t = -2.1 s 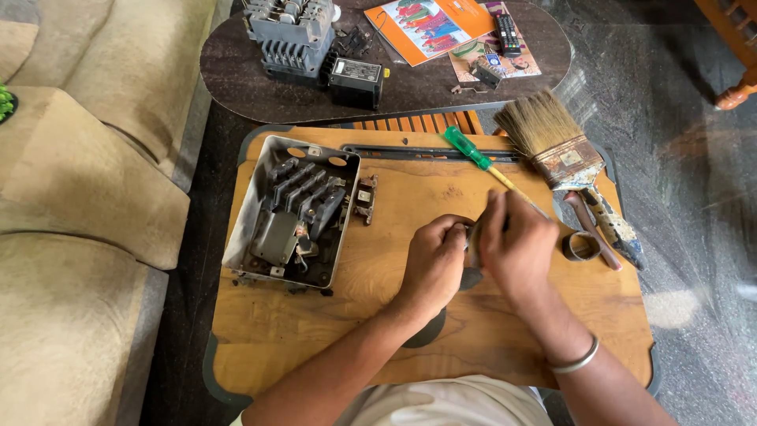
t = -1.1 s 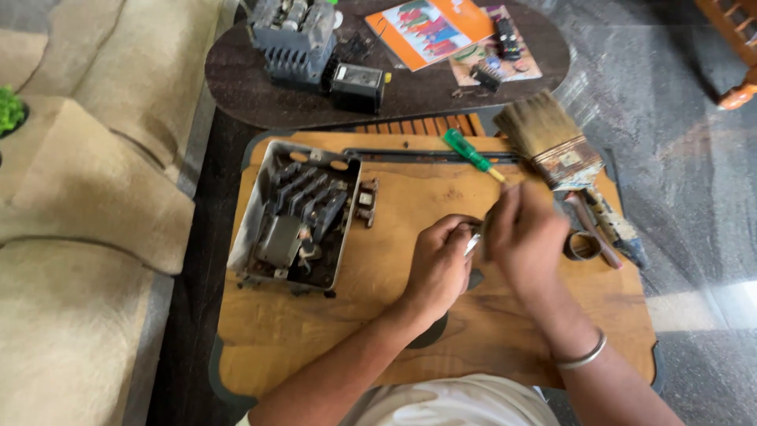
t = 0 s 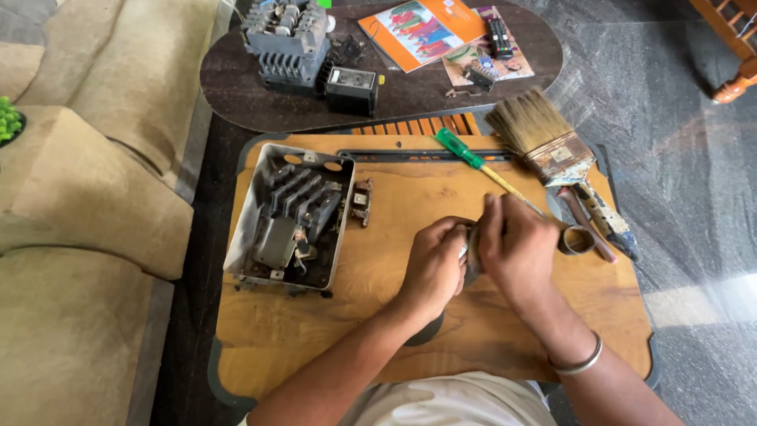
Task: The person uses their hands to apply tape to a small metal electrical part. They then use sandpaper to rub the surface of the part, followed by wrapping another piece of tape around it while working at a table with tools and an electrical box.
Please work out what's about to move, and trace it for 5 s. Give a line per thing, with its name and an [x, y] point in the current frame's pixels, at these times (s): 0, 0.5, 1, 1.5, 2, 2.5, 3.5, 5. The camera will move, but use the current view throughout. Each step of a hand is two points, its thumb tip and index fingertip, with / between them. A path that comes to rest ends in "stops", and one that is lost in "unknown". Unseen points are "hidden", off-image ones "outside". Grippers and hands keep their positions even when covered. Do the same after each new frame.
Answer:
small abrasive disc with yellow label: [475, 248] [484, 243] [477, 244] [475, 247] [472, 247] [482, 244] [520, 231] [488, 241]
left hand: [462, 228]/[481, 238] [467, 239]/[481, 244] [462, 242]/[479, 248] [462, 237]/[478, 245] [461, 234]/[476, 240] [459, 233]/[474, 234] [462, 251]/[479, 224] [473, 247]/[478, 254]
right hand: [501, 191]/[505, 221] [493, 192]/[505, 221] [491, 195]/[501, 223] [490, 196]/[502, 225] [486, 197]/[500, 225] [490, 197]/[501, 226] [531, 185]/[511, 203] [493, 191]/[507, 219]

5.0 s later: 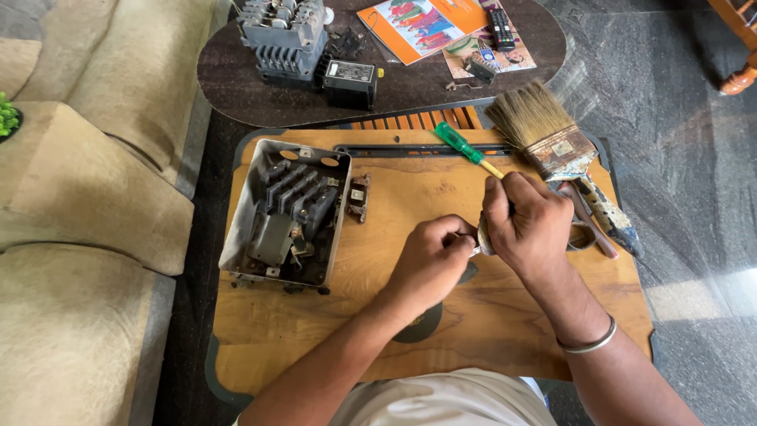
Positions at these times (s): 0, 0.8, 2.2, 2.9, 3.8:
small abrasive disc with yellow label: [486, 233] [509, 226] [488, 237] stops
right hand: [492, 182]/[506, 210] [524, 170]/[524, 202] [494, 185]/[509, 215] stops

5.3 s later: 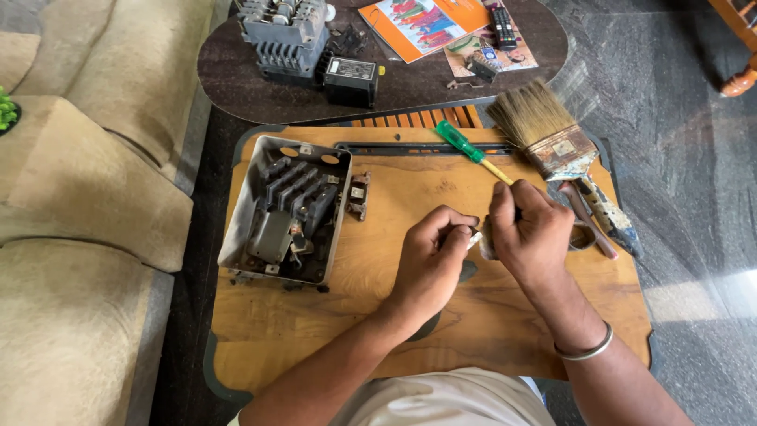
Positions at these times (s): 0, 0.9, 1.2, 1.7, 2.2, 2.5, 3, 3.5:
small rectangular metal part: [472, 238] [443, 219] [444, 220] [444, 223] [439, 230] [436, 231] [444, 249] [437, 234]
small abrasive disc with yellow label: [488, 237] [492, 240] [490, 236] [497, 237] [497, 229] [498, 231] [502, 241] [452, 258]
left hand: [467, 228]/[476, 229] [428, 196]/[448, 198] [427, 196]/[446, 201] [433, 204]/[460, 194] [411, 191]/[473, 206] [414, 193]/[460, 216] [427, 223]/[461, 202] [436, 218]/[444, 183]
right hand: [503, 183]/[514, 214] [500, 189]/[504, 217] [505, 193]/[500, 204] [496, 215]/[500, 199] [505, 193]/[508, 191] [507, 195]/[511, 192] [512, 205]/[512, 202] [475, 194]/[470, 226]

